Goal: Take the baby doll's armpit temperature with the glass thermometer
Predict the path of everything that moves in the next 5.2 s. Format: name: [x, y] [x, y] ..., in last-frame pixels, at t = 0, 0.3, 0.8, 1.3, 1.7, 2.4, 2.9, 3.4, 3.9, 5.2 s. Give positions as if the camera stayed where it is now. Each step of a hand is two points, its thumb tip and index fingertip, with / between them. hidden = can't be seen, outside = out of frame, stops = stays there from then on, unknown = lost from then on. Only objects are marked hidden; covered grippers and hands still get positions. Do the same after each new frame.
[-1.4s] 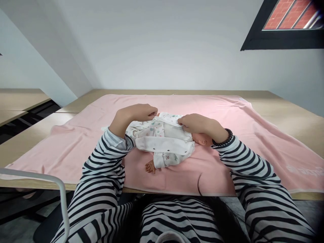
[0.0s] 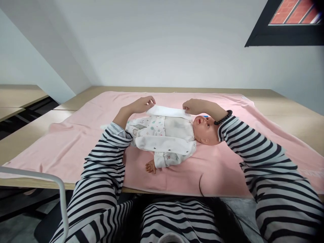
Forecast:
glass thermometer with blue end: [205, 117] [205, 117] [205, 117] [205, 117] [203, 115] [193, 100] [174, 114] [173, 114] [175, 115] [172, 115]
left hand: [153, 105]/[154, 105] [155, 111]/[155, 108] [168, 112]/[168, 110] [177, 120]/[178, 117] [173, 116]/[173, 118] [172, 114]/[171, 118] [172, 112]/[170, 117] [164, 111]/[168, 110] [161, 116]/[165, 114] [168, 105]/[167, 100]
right hand: [189, 111]/[187, 113] [189, 114]/[187, 117] [191, 110]/[187, 107] unknown

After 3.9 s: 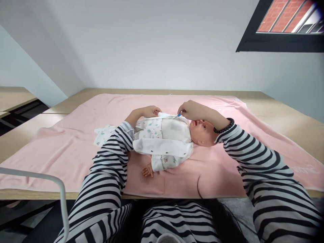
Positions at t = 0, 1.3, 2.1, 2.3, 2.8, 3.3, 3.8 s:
left hand: [158, 118]/[162, 117] [164, 108]/[164, 102] [162, 110]/[162, 105] [161, 112]/[161, 107] [158, 116]/[159, 112] [154, 117]/[159, 115] [156, 119]/[159, 120]
right hand: [185, 114]/[178, 116] [176, 119]/[176, 124] [177, 119]/[177, 122] [179, 119]/[178, 121] [182, 121]/[181, 124] [182, 120]/[181, 124] [177, 117]/[174, 116]

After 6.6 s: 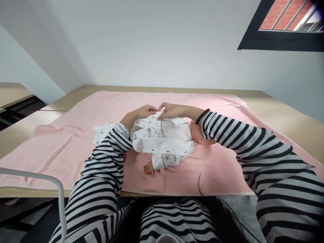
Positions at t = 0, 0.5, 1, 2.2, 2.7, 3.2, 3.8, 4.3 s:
right hand: [161, 122]/[159, 112] [154, 128]/[147, 117] [147, 125]/[141, 125] [136, 138]/[136, 137] [174, 118]/[175, 113] [177, 125]/[176, 122] [185, 125]/[185, 127] [159, 172]/[149, 156]

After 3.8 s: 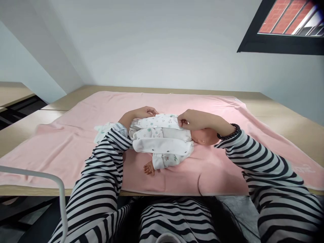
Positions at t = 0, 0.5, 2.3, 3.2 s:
right hand: [185, 125]/[185, 128] [159, 172]/[149, 156] [148, 123]/[152, 123] [185, 123]/[184, 116]

